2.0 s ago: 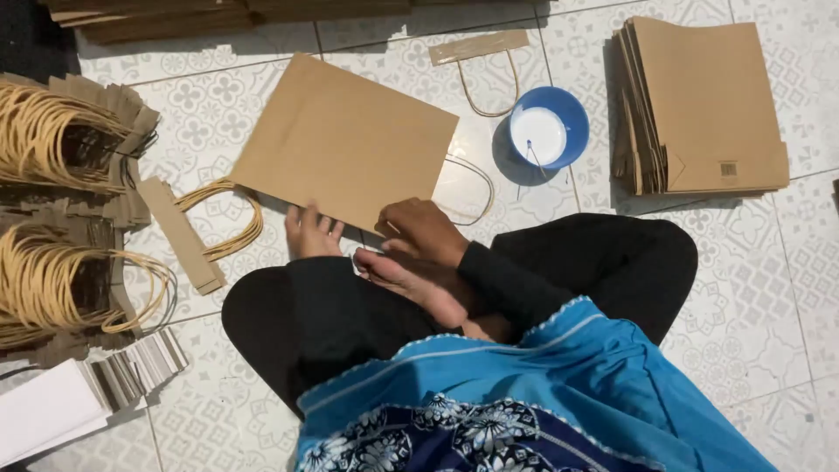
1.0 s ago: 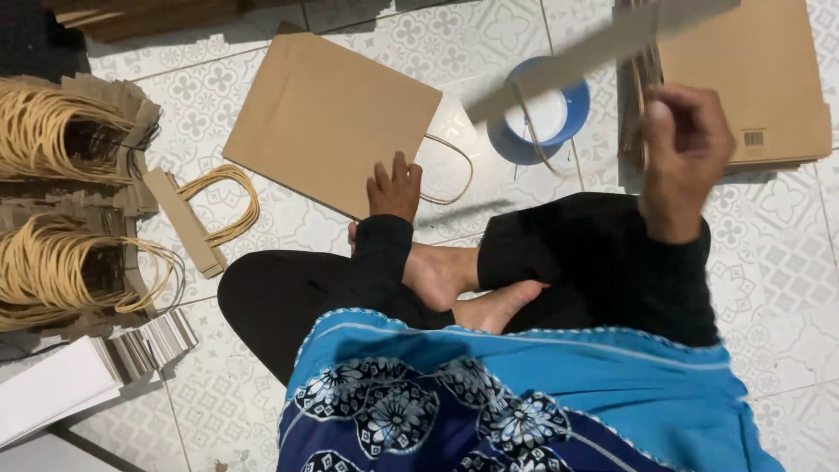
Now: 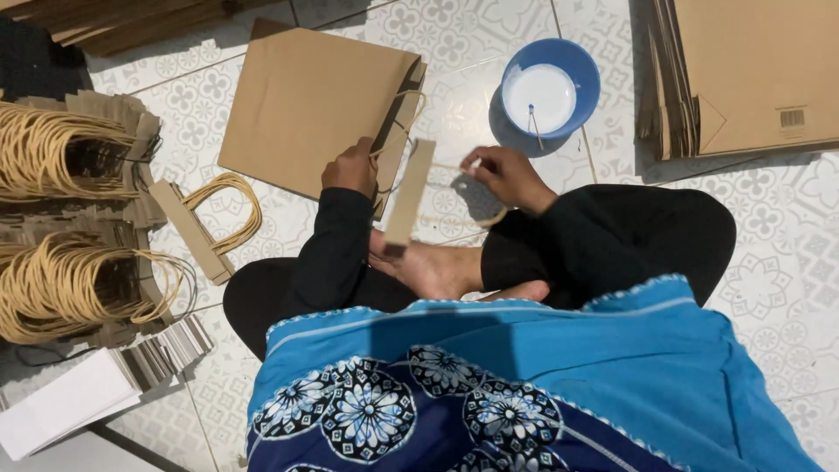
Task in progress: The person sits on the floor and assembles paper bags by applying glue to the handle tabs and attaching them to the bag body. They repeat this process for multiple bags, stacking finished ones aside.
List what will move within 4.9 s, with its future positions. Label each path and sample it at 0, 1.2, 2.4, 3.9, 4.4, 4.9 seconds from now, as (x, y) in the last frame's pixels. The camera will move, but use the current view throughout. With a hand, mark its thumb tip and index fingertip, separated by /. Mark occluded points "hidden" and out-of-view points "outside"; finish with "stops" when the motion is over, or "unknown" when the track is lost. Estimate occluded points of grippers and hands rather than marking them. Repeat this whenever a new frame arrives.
twine handle with paper tab: (435, 199) (421, 157) stops
left hand: (367, 161)/(367, 146) (382, 181)/(381, 164) stops
right hand: (471, 173)/(467, 170) (440, 141)/(438, 140) (442, 141)/(438, 141) (440, 155)/(437, 151) (417, 198)/(411, 198) (416, 198)/(410, 197)

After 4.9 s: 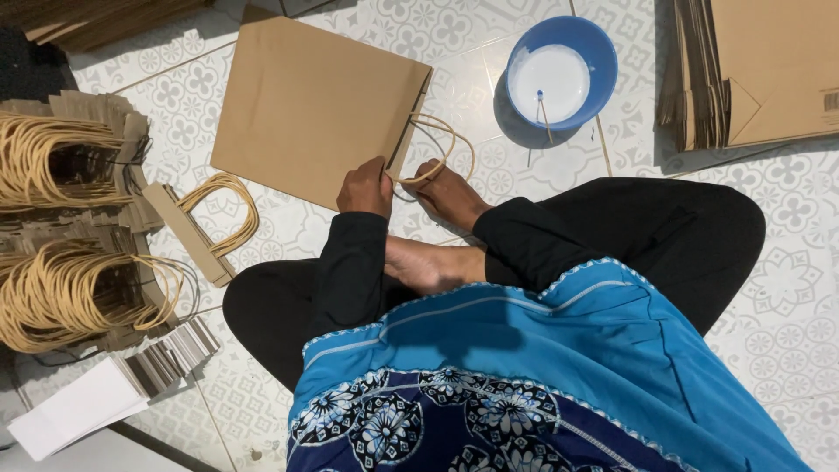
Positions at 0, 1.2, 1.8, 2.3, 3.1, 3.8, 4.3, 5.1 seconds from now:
brown paper bag with handle: (320, 113) (316, 101) (316, 101) (316, 101) (316, 101) (316, 101) (287, 104) outside
twine handle with paper tab: (423, 149) (427, 149) (416, 137) (408, 146) (408, 146) (408, 146) (428, 196) hidden
left hand: (385, 177)/(380, 161) (415, 131)/(416, 99) (425, 136)/(426, 101) (430, 147)/(420, 109) (430, 149)/(415, 107) (432, 146)/(423, 114) (324, 95)/(271, 40) outside
right hand: (418, 192)/(411, 191) (459, 145)/(456, 136) (432, 118)/(431, 117) (402, 115)/(397, 78) (390, 107)/(387, 71) (391, 105)/(393, 64) (386, 72)/(376, 49) outside

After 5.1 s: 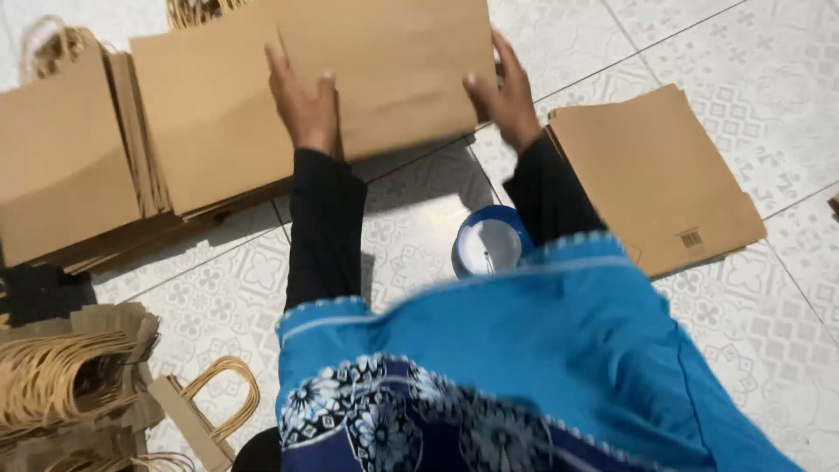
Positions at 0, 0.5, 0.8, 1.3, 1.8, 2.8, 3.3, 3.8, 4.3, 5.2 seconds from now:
brown paper bag with handle: (387, 63) (368, 80) (369, 81) (378, 81) (359, 119) stops
brown paper bag with barcode: (658, 177) (658, 177) (658, 177) (658, 177) (578, 164) (595, 145) (324, 210) (341, 263) (336, 268) (336, 268)
left hand: (325, 78)/(268, 46) (373, 168)/(363, 130) (367, 166)/(362, 132) (401, 169)/(378, 129) (564, 243)/(531, 221) (527, 214)/(531, 176) (276, 253)/(241, 247) (311, 293)/(299, 289) (235, 359)/(194, 369) (211, 350)/(169, 349)
right hand: (471, 83)/(488, 29) (435, 102)/(445, 73) (450, 102)/(446, 72) (475, 102)/(492, 67) (636, 203)/(653, 200) (653, 157)/(684, 146) (422, 216)/(453, 199) (415, 296)/(429, 267) (248, 326)/(233, 322) (232, 311)/(225, 306)

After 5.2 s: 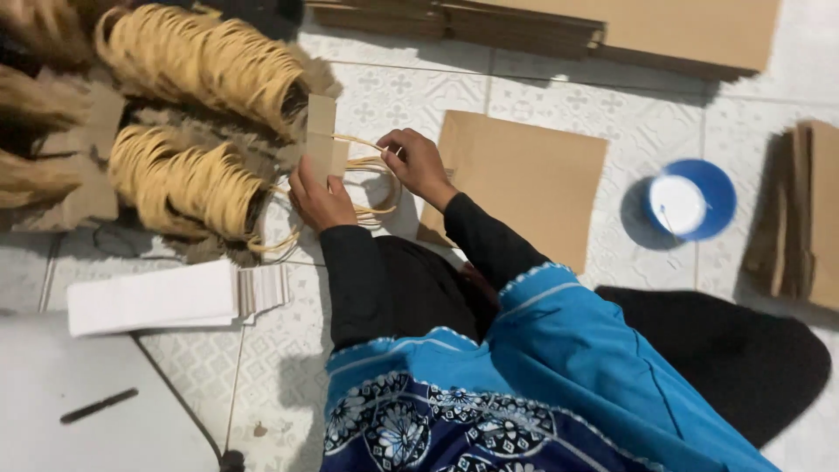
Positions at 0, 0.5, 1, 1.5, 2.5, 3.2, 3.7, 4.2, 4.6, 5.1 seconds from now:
twine handle with paper tab: (341, 155) (561, 192) (516, 205) (535, 208) (552, 203) (571, 209) (573, 214) (569, 207) stops
twine handle with paper tab: (343, 173) (559, 204) (571, 202) stops
thin glue brush with blue tip: (669, 224) (669, 224) (678, 215) (687, 206) (706, 193) (635, 216) (646, 204) (573, 235) (661, 207) (644, 214)
left hand: (335, 181)/(307, 155) (550, 192)/(562, 164) (507, 208)/(500, 208) (514, 196)/(522, 213) (528, 207)/(541, 207) (545, 215)/(566, 212) (548, 217)/(568, 213) (546, 215)/(567, 209) (550, 217)/(571, 208) (542, 214)/(565, 205)
right hand: (385, 155)/(381, 146) (574, 231)/(580, 229) (656, 210)/(676, 200) (681, 222)/(682, 217) (700, 218)/(701, 210) (627, 233)/(628, 222) (641, 228)/(642, 218) (571, 254)/(569, 244) (647, 230)/(650, 221) (641, 233)/(645, 225)

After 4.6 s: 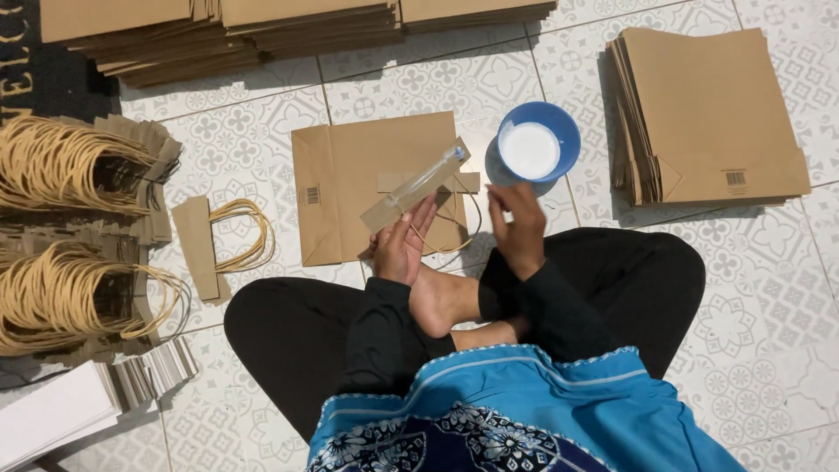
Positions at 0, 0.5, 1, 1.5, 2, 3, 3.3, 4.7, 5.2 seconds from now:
thin glue brush with blue tip: (477, 173) (465, 184) (420, 218) (467, 179) (474, 166) (407, 223) (415, 211) (439, 202) (434, 207)
right hand: (492, 196)/(488, 187) (487, 200)/(484, 192) (442, 239)/(433, 233) (484, 198)/(481, 191) (495, 188)/(490, 180) (436, 234)/(429, 225) (441, 224)/(433, 215) (466, 213)/(460, 205) (461, 212)/(456, 206)

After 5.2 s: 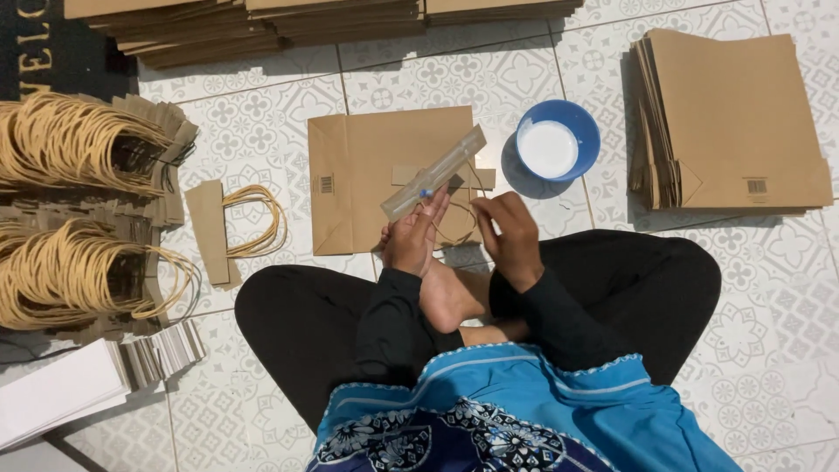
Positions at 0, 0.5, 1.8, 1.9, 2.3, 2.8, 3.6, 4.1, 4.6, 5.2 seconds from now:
twine handle with paper tab: (439, 186) (439, 185) (441, 191) (438, 193) (444, 193) (449, 194) (546, 194) (620, 176) (602, 183) (460, 227)
twine handle with paper tab: (452, 190) (452, 190) (452, 190) (452, 190) (452, 190) (452, 190) (443, 200) (360, 176) (367, 146) (367, 146)
thin glue brush with blue tip: (451, 202) (449, 201) (513, 159) (495, 174) (478, 181) (573, 166) stops
left hand: (431, 205)/(440, 185) (431, 205)/(439, 185) (428, 212)/(434, 188) (428, 212)/(432, 187) (428, 215)/(431, 190) (428, 216)/(433, 191) (416, 220)/(403, 208) (381, 188)/(368, 174) (448, 226)/(443, 187) (412, 218)/(410, 216)
right hand: (477, 208)/(473, 202) (475, 208)/(470, 201) (529, 181)/(526, 173) (507, 195)/(505, 190) (496, 194)/(493, 187) (569, 164)/(576, 161) (518, 186)/(517, 182) (566, 174)/(563, 165) (563, 175)/(562, 168) (488, 208)/(484, 207)

